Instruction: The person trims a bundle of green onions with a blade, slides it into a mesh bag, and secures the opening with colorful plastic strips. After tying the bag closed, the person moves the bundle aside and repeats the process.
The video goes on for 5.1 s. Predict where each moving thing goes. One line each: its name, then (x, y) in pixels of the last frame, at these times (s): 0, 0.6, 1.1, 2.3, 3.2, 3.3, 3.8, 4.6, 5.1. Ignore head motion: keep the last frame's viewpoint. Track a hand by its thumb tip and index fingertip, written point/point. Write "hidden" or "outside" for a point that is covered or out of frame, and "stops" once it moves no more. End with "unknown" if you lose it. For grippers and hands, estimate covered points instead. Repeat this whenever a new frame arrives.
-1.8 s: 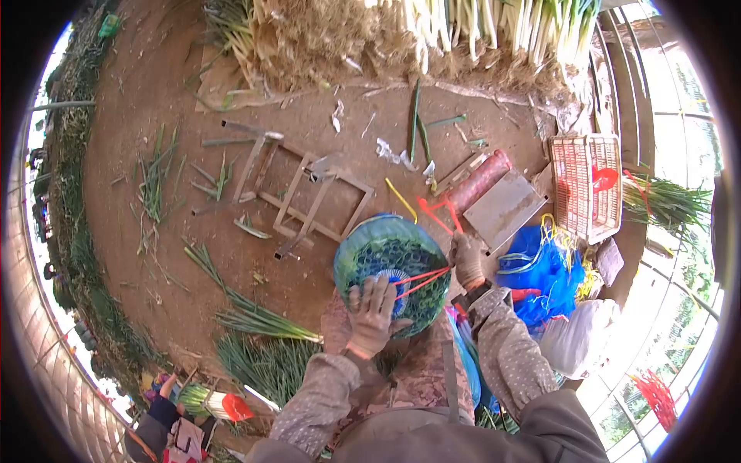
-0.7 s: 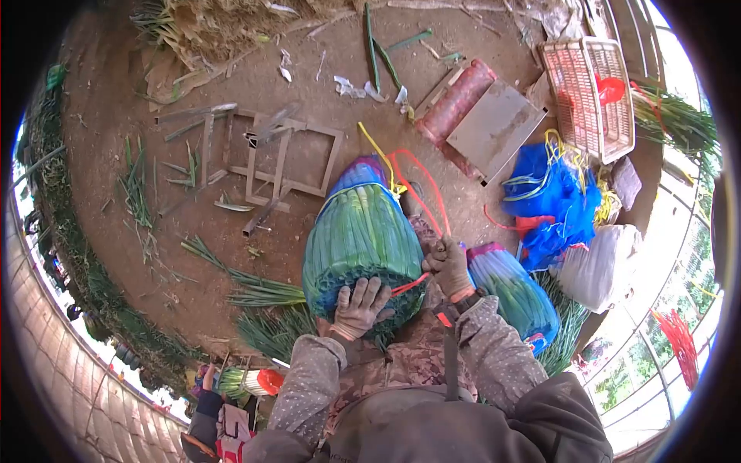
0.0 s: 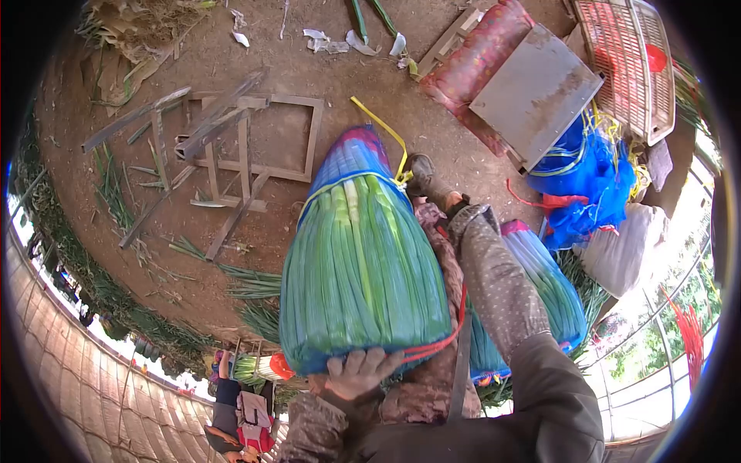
green onion bundle in blue mesh bag with red and yellow drawstrings: (362, 266) (354, 249) (347, 259) (378, 266) (383, 267) (386, 268) (385, 269) (345, 256) (355, 253)
left hand: (392, 357)/(399, 345) (391, 360)/(394, 348) (375, 352)/(388, 346) (436, 200)/(437, 188) (469, 188)/(449, 190) (471, 192)/(450, 193) (468, 178)/(458, 188) (295, 230)/(302, 223) (315, 244)/(314, 236)
right hand: (405, 167)/(406, 179) (393, 77)/(386, 81) (466, 84)/(454, 88) (513, 160)/(496, 155) (496, 178)/(477, 178) (520, 178)/(495, 173) (487, 167)/(471, 168) (461, 253)/(449, 278) (444, 238)/(444, 267)

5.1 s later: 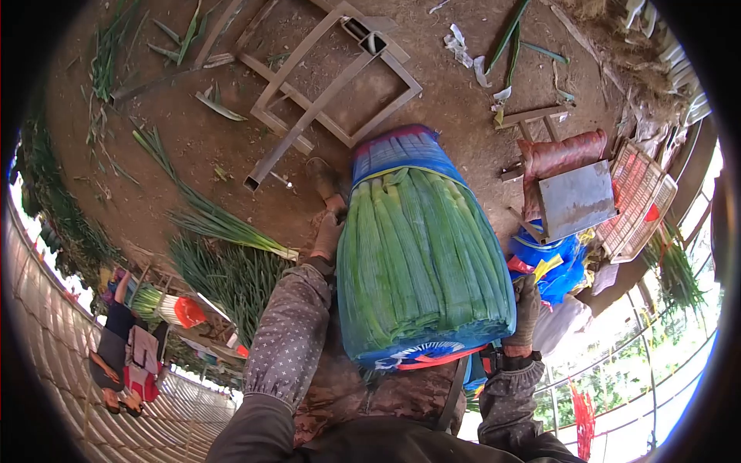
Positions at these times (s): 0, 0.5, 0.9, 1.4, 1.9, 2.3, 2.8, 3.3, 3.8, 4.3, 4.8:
green onion bundle in blue mesh bag with red and yellow drawstrings: (421, 249) (418, 252) (403, 258) (372, 308) (388, 362) (388, 431) outside outside outside outside (419, 378)
left hand: (350, 216)/(347, 206) (340, 215)/(341, 209) (323, 284)/(323, 281) (314, 339)/(312, 332) (338, 352)/(329, 337) (340, 380)/(328, 368) outside outside outside unknown
right hand: (535, 274)/(518, 292) (536, 265)/(517, 281) (525, 286)/(512, 303) (496, 409)/(487, 426) (520, 453)/outside outside outside unknown

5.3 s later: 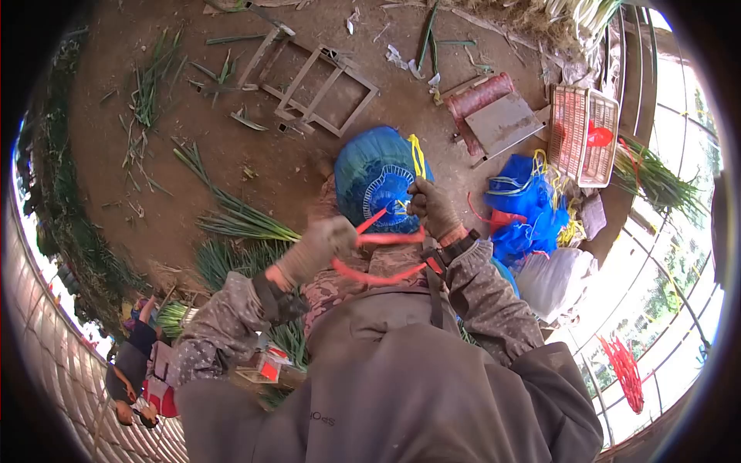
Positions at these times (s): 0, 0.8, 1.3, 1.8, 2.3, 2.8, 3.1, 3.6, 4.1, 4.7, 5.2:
green onion bundle in blue mesh bag with red and yellow drawstrings: (382, 181) (383, 179) (385, 178) (384, 175) (385, 173) (385, 168) (379, 169) (382, 164) (390, 170) stops
left hand: (353, 231)/(352, 241) (391, 193)/(379, 206) (395, 185)/(390, 179) (390, 188)/(379, 191) (397, 185)/(378, 190) (391, 176)/(393, 182) (376, 197)/(378, 204) (384, 197)/(393, 181) (377, 175)/(385, 181) (384, 200)/(389, 195) (372, 185)/(374, 179)
right hand: (415, 182)/(411, 190) (412, 177)/(405, 188) (417, 176)/(409, 185) (417, 175)/(410, 186) (416, 180)/(408, 189) (412, 180)/(408, 189) (412, 197)/(409, 212) (358, 169)/(358, 160) (417, 199)/(417, 200) (387, 199)/(382, 183) (388, 196)/(386, 178)

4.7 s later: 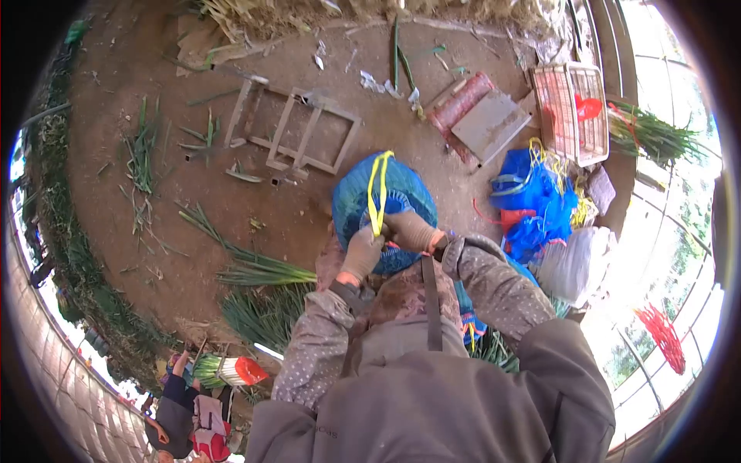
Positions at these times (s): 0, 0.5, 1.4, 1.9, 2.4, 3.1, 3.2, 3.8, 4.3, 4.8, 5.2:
left hand: (382, 239)/(386, 233) (366, 229)/(367, 222) (356, 235)/(361, 233) (401, 220)/(398, 215) (374, 220)/(388, 228) (389, 250)/(383, 240) (386, 251)/(378, 243) (403, 237)/(407, 232) (390, 216)/(390, 220) (386, 243)/(384, 235) (380, 244)/(380, 240)
right hand: (385, 238)/(377, 223) (385, 235)/(379, 218) (442, 172)/(439, 170) (359, 199)/(351, 163) (425, 241)/(427, 235) (367, 210)/(374, 206) (381, 207)/(391, 197) (437, 261)/(436, 262) (391, 243)/(393, 220) (401, 204)/(394, 207) (391, 223)/(388, 219)

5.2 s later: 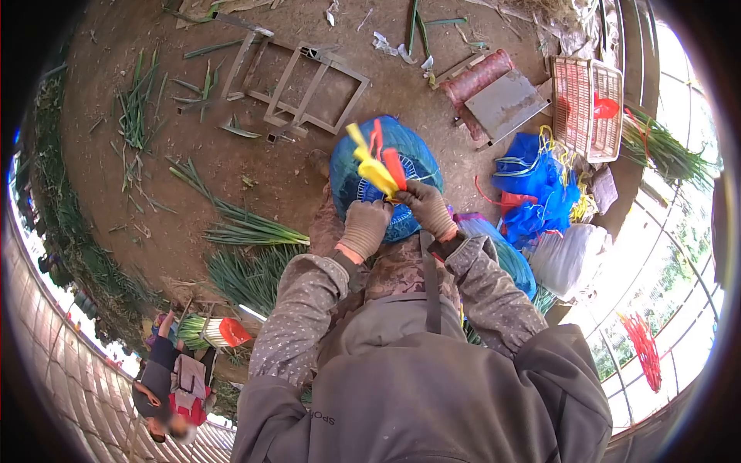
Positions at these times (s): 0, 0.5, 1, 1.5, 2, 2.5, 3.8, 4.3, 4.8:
green onion bundle in blue mesh bag with red and yellow drawstrings: (386, 177) (386, 175) (372, 184) (373, 187) (374, 188) (376, 189) (376, 189) (377, 187) (385, 183)
left hand: (382, 215)/(382, 210) (380, 215)/(380, 212) (385, 215)/(383, 207) (388, 218)/(385, 213) (397, 218)/(390, 212) (387, 221)/(385, 211) (400, 241)/(397, 230) (416, 226)/(414, 225) (375, 247)/(375, 239)
right hand: (397, 193)/(393, 188) (390, 205)/(387, 196) (390, 209)/(391, 203) (393, 208)/(396, 203) (396, 215)/(394, 206) (396, 212)/(396, 205) (397, 224)/(396, 211) (405, 221)/(403, 211) (411, 208)/(410, 199)

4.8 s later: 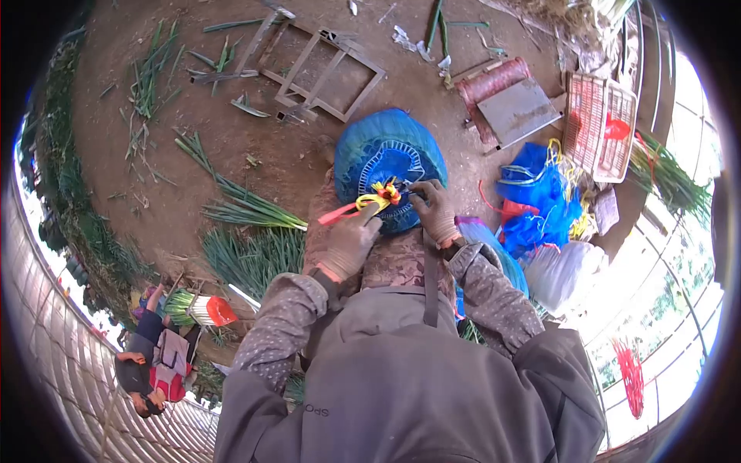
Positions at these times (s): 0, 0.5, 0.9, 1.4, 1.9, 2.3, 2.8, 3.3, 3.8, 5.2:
left hand: (373, 233)/(375, 225) (381, 218)/(389, 201) (407, 218)/(402, 198) (374, 228)/(364, 200) (398, 209)/(391, 194) (419, 193)/(416, 197) (374, 232)/(369, 215) (377, 237)/(376, 229) (378, 229)/(376, 221) (299, 211)/(302, 212)
right hand: (414, 198)/(414, 190) (401, 212)/(403, 188) (408, 205)/(402, 189) (396, 212)/(398, 190) (410, 202)/(403, 190) (430, 195)/(426, 186) (406, 209)/(411, 181) (397, 212)/(400, 184) (392, 209)/(395, 190) (378, 201)/(389, 189)

